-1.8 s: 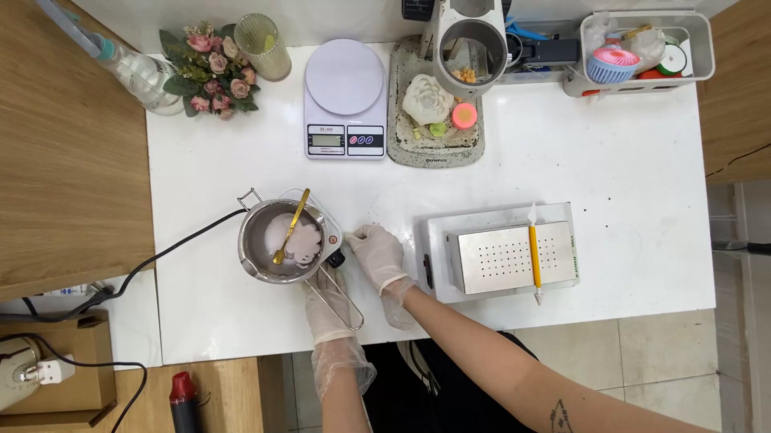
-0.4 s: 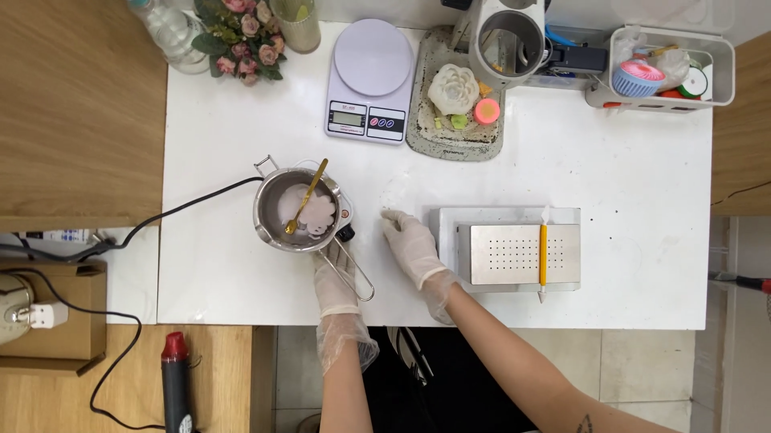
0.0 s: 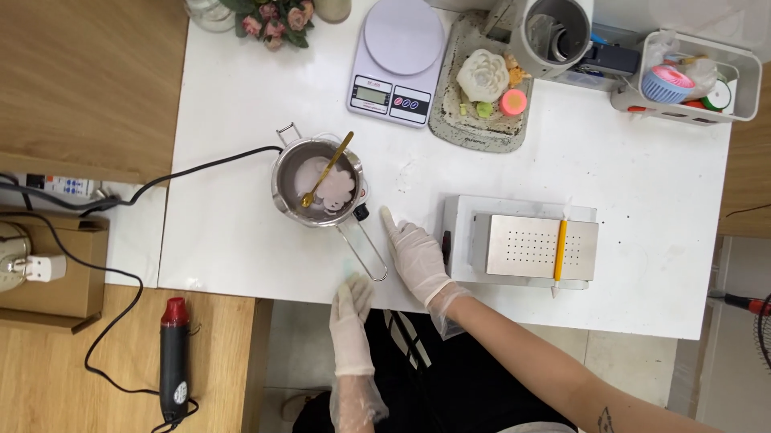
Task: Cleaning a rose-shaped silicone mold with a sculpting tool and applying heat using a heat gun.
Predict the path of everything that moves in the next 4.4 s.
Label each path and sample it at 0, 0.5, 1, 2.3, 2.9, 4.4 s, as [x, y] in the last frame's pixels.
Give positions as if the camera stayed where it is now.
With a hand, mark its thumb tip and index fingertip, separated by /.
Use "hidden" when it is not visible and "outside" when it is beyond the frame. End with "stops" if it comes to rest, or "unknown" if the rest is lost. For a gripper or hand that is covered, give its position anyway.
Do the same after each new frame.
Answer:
left hand: [342, 286]/[355, 275] [338, 313]/[352, 301] [342, 332]/[353, 317] [330, 329]/[340, 315] [332, 329]/[342, 315] [348, 278]/[343, 257]
right hand: [403, 242]/[387, 206] [391, 254]/[369, 223] [395, 221]/[390, 215] [397, 239]/[374, 216] [388, 259]/[357, 240] [374, 243]/[372, 239]

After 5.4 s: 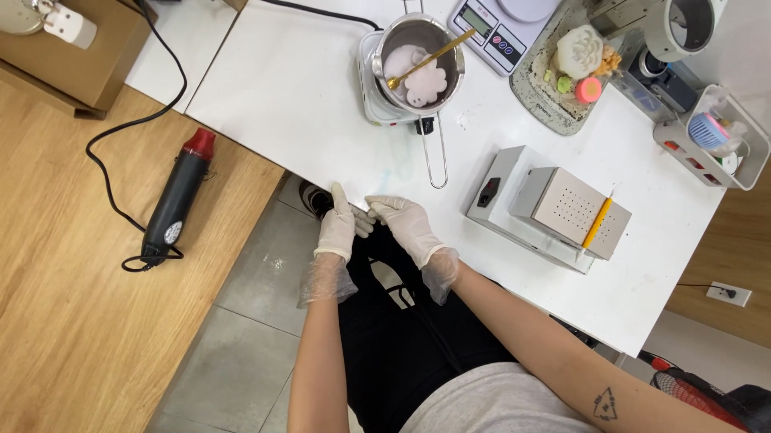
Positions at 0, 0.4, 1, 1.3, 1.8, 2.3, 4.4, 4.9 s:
left hand: [334, 184]/[368, 223] [330, 183]/[363, 220] [330, 184]/[364, 223] [334, 188]/[370, 224] [335, 122]/[376, 163] [433, 45]/[408, 53] [338, 301]/[309, 278] [357, 294]/[328, 271]
right hand: [373, 205]/[365, 203] [367, 212]/[361, 210] [374, 208]/[364, 205] [384, 206]/[373, 203] [452, 227]/[434, 223] [449, 228]/[432, 223] outside unknown

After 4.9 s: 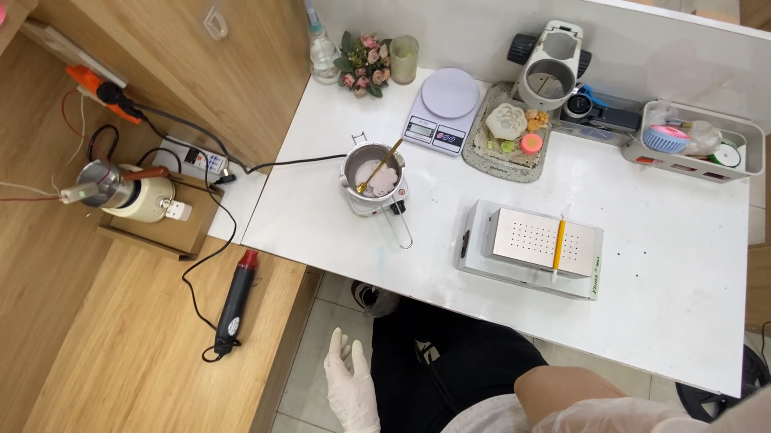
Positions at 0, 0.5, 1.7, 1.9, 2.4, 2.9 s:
left hand: [356, 342]/[337, 329] [396, 353]/[360, 310] [421, 372]/[395, 342] [399, 380]/[379, 354] [389, 386]/[372, 365] [393, 384]/[377, 364]

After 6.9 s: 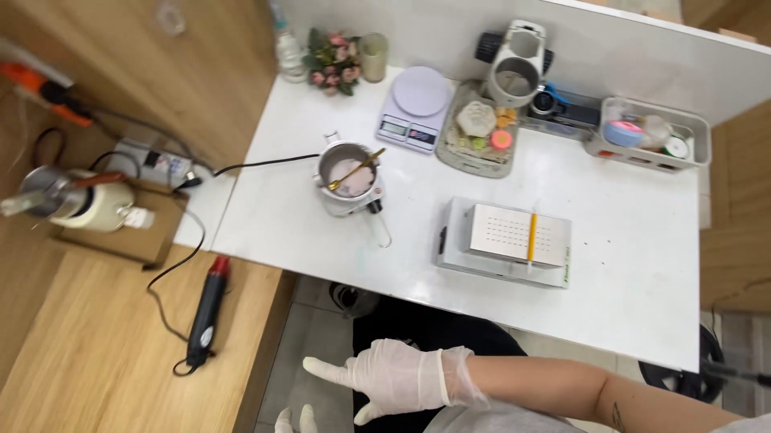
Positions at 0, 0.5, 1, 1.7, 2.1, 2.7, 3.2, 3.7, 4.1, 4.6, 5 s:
yellow sculpting tool: [531, 237] [531, 237] [531, 237] [531, 237] [531, 237] [531, 227] [422, 213] [413, 224] [405, 219] [402, 220] [398, 218]
right hand: [364, 419]/[338, 376] [377, 392]/[370, 363] [354, 391]/[323, 354] [383, 381]/[360, 326] [522, 224]/[551, 217] [524, 217]/[540, 226] [421, 218]/[416, 211] [408, 226]/[412, 221] [399, 220]/[410, 223] [397, 221]/[409, 226] [392, 218]/[402, 223]

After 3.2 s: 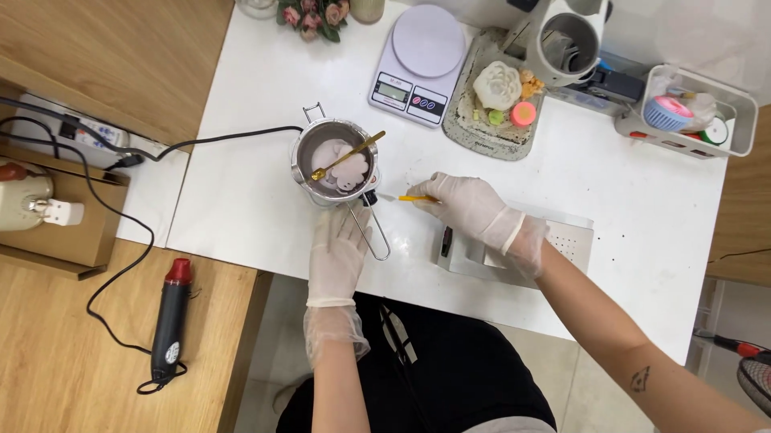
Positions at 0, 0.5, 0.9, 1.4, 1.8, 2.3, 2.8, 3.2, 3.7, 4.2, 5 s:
yellow sculpting tool: [422, 198] [411, 214] [402, 211] [397, 212] [393, 210] [397, 219] [394, 217] [406, 205] [397, 203] [391, 195] [386, 203]
left hand: [322, 215]/[348, 200] [353, 203]/[363, 190] [367, 203]/[374, 186] [363, 202]/[367, 187] [370, 206]/[374, 183] [369, 209]/[372, 184] [370, 209]/[374, 185] [368, 211]/[377, 194] [367, 218]/[369, 203] [364, 219]/[367, 200] [373, 212]/[377, 193]
right hand: [421, 207]/[415, 195] [403, 216]/[408, 207] [393, 211]/[406, 212] [390, 211]/[405, 218] [385, 208]/[396, 213] [387, 216]/[402, 222] [383, 216]/[397, 220] [407, 208]/[399, 192] [430, 215]/[389, 185] [420, 193]/[381, 176] [394, 206]/[369, 194]

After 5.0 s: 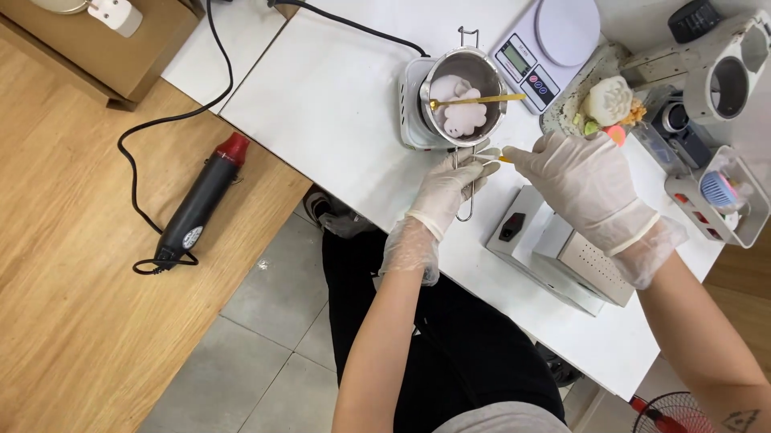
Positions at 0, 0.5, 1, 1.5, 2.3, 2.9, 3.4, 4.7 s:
yellow sculpting tool: [516, 160] [533, 160] [552, 172] [496, 191] [558, 179] [545, 186] [511, 204] [532, 191]
left hand: [478, 166]/[486, 150] [479, 166]/[482, 151] [486, 158]/[485, 147] [481, 149]/[483, 142] [478, 154]/[486, 145] [492, 179]/[494, 152] stops
right hand: [530, 166]/[508, 143] [531, 172]/[527, 157] [551, 183]/[540, 164] [500, 190]/[489, 205] [579, 175]/[546, 159] [530, 177]/[522, 181] [498, 198]/[501, 175] [519, 177]/[514, 175]

